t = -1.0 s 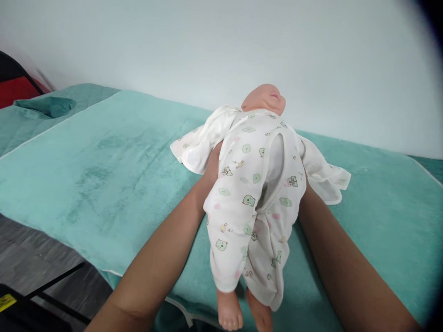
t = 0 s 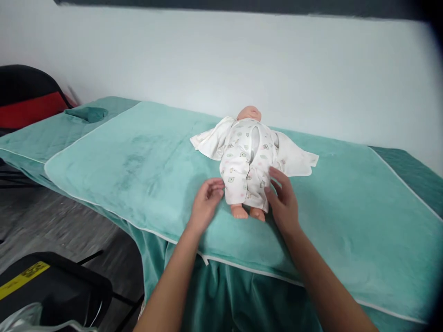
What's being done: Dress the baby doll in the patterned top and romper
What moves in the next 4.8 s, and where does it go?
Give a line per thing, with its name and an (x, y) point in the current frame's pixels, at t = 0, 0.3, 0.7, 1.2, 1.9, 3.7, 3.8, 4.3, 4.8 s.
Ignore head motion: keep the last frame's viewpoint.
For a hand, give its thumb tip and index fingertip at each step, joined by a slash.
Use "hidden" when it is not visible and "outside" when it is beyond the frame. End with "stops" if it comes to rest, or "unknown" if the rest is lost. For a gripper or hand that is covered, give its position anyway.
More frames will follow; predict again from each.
white patterned romper pants: (247, 169) (245, 170) (243, 167) (247, 170) (252, 176) (241, 170) (241, 172) (239, 181) (239, 181)
left hand: (224, 189)/(223, 180) (239, 221)/(237, 198) (236, 216)/(231, 201) (236, 217)/(229, 199) (237, 210)/(230, 190) (218, 159)/(220, 163) (215, 163)/(217, 168) (212, 168)/(215, 170) (211, 169)/(215, 169)
right hand: (267, 186)/(270, 172) (248, 216)/(243, 201) (245, 204)/(240, 203) (268, 218)/(268, 207) (269, 218)/(272, 219) (259, 173)/(252, 174) (259, 176)/(253, 178) (297, 155)/(296, 157) (293, 144)/(295, 150)

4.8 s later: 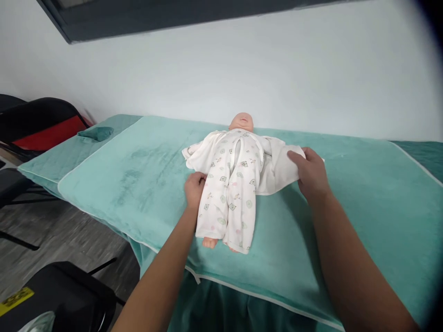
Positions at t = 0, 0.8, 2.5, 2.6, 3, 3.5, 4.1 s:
white patterned baby top: (242, 150) (235, 150) (228, 149) (229, 149) (223, 151) (230, 157) (235, 157)
left hand: (203, 181)/(208, 181) (203, 181)/(207, 181) (212, 154)/(210, 150) (213, 152)/(210, 147) (212, 155)/(207, 158) (229, 172)/(232, 171) (242, 129)/(242, 134)
right hand: (288, 151)/(292, 157) (237, 137)/(238, 135) (227, 127)/(222, 126) (227, 126)/(222, 126) (230, 124)/(225, 125) (243, 134)/(248, 131) (251, 126)/(261, 143)

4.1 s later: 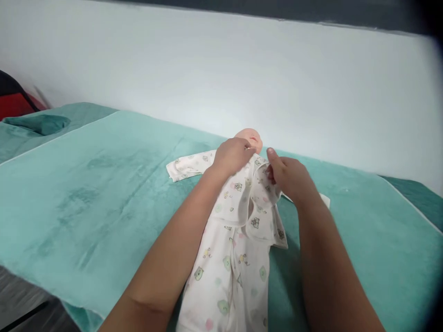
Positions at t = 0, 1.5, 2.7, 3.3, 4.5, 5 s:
left hand: (250, 150)/(250, 157) (248, 146)/(248, 147) (248, 151)/(246, 144) (242, 160)/(244, 160) (248, 162)/(245, 166) (247, 160)/(243, 166)
right hand: (265, 150)/(275, 173) (254, 150)/(250, 148) (255, 149)/(253, 149) (240, 174)/(252, 173) (252, 169)/(247, 166) (254, 168)/(249, 163)

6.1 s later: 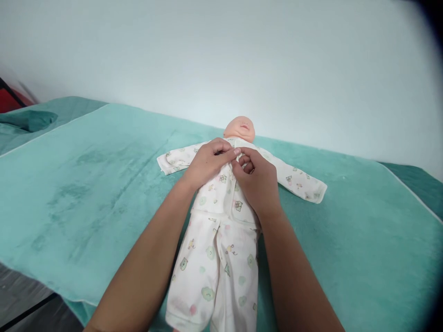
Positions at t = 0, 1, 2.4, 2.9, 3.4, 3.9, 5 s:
left hand: (240, 151)/(235, 161) (236, 161)/(231, 168) (235, 174)/(230, 180) (234, 174)/(228, 181) (240, 174)/(222, 181) (235, 171)/(228, 179) (237, 152)/(242, 139)
right hand: (235, 163)/(233, 154) (235, 179)/(245, 183) (236, 166)/(247, 179) (235, 164)/(243, 177) (235, 178)/(235, 173) (239, 173)/(239, 171) (238, 158)/(235, 144)

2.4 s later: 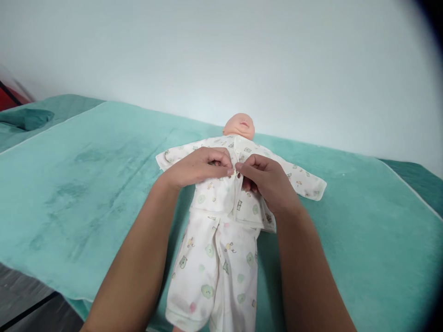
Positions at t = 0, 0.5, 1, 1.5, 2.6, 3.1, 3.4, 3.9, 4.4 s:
left hand: (234, 172)/(229, 178) (233, 172)/(227, 179) (239, 171)/(221, 178) (234, 169)/(227, 177) (236, 149)/(241, 136) (235, 148)/(241, 137) (225, 146)/(230, 139) (166, 169)/(157, 154) (152, 163)/(159, 148)
right hand: (235, 164)/(247, 176) (234, 161)/(242, 175) (234, 176)/(234, 171) (238, 171)/(238, 169) (237, 156)/(234, 141) (236, 149)/(233, 138) (241, 148)/(237, 140) (295, 186)/(299, 177) (311, 188)/(315, 190)

